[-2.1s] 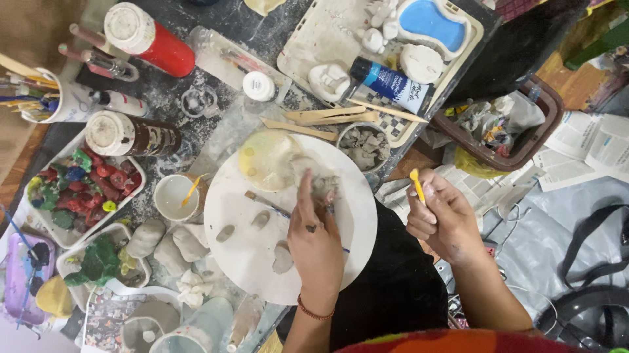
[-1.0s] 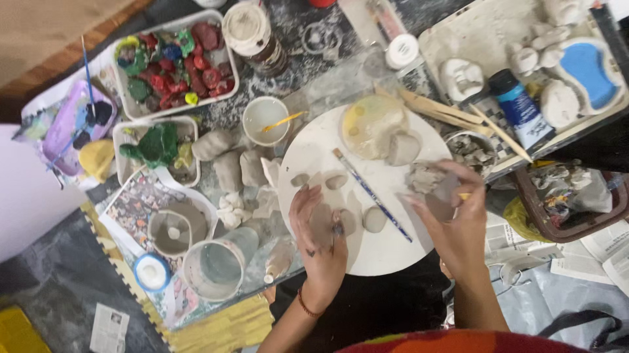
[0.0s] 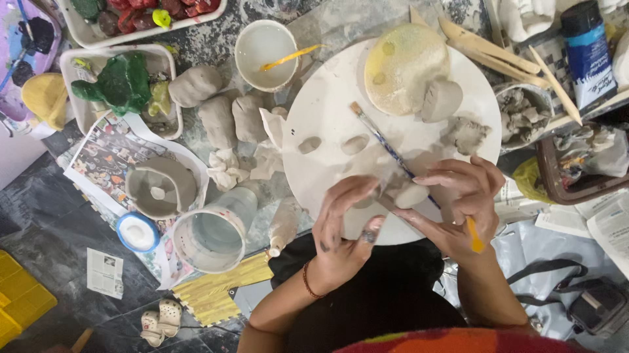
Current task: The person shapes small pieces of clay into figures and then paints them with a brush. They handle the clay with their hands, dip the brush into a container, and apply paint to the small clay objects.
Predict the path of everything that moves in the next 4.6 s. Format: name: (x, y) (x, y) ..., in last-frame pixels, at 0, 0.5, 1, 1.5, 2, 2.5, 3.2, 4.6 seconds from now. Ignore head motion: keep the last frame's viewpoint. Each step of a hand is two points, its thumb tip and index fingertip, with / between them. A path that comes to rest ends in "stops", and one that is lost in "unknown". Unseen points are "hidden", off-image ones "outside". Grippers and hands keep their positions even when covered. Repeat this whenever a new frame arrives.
yellow sculpting tool: (472, 229) (496, 237) (474, 250) (457, 266) (408, 188) (441, 181) (478, 198) (509, 237)
rounded gray clay piece: (411, 194) (377, 201) (406, 215) (389, 229) (332, 200) (330, 195) (328, 188) (328, 188)
small oval gray clay piece: (355, 144) (355, 144) (355, 144) (355, 144) (355, 144) (373, 166) (374, 217) (425, 249)
left hand: (385, 212)/(372, 182) (380, 208)/(382, 182) (398, 226)/(400, 186) (379, 230)/(388, 207) (345, 205)/(330, 179) (353, 198)/(334, 167) (371, 231)/(362, 213) (421, 263)/(421, 245)
right hand: (394, 209)/(450, 204) (401, 224)/(460, 224) (399, 227)/(452, 232) (392, 243)/(436, 246) (368, 177)/(401, 181) (373, 177)/(409, 163) (392, 229)/(438, 211) (443, 248)/(498, 258)

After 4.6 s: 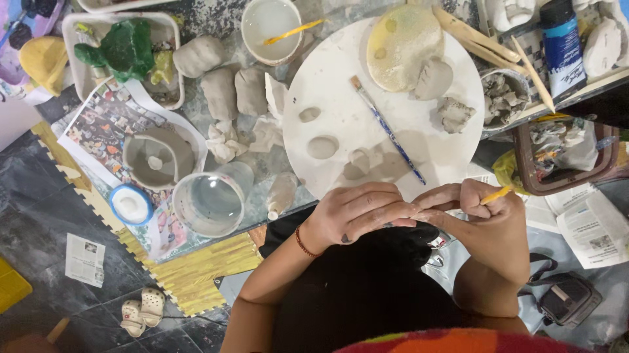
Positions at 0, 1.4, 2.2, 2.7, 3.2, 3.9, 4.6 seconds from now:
yellow sculpting tool: (489, 198) (401, 134) (429, 155) (242, 202) (326, 202) (392, 201) hidden
small oval gray clay piece: (413, 211) (343, 186) (356, 207) (291, 216) (224, 226) (283, 235) (331, 234)
left hand: (409, 223)/(410, 203) (335, 186)/(356, 191) (361, 214)/(373, 213) (209, 254)/(240, 254) (204, 228)/(265, 189) (276, 238)/(323, 221) (349, 242)/(357, 243)
right hand: (428, 212)/(479, 217) (414, 151)/(412, 137) (437, 163)/(443, 163) (257, 212)/(250, 200) (337, 187)/(339, 186) (416, 192)/(420, 184) (421, 212)/(397, 197)

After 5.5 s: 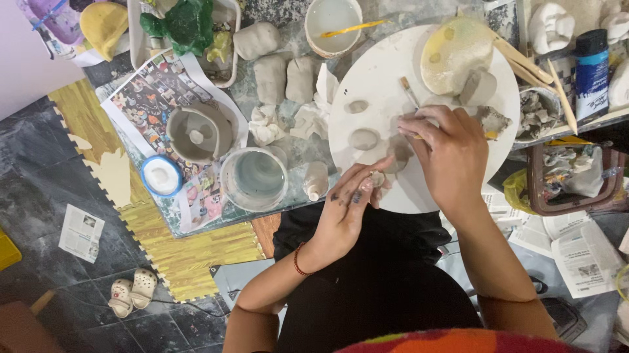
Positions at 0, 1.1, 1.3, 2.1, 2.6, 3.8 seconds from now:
yellow sculpting tool: hidden (445, 184) (447, 186) (451, 197) (458, 215) hidden
small oval gray clay piece: (377, 179) (389, 197) (391, 203) (399, 202) (396, 208) (373, 173)
left hand: (372, 182)/(390, 160) (386, 188)/(400, 181) (388, 192)/(402, 187) (395, 206)/(414, 191) (402, 216)/(415, 201) (375, 172)/(390, 162)
right hand: (408, 135)/(403, 123) (438, 174)/(457, 177) (437, 177)/(456, 178) (441, 194)/(461, 190) (445, 217)/(467, 208) (406, 128)/(414, 117)

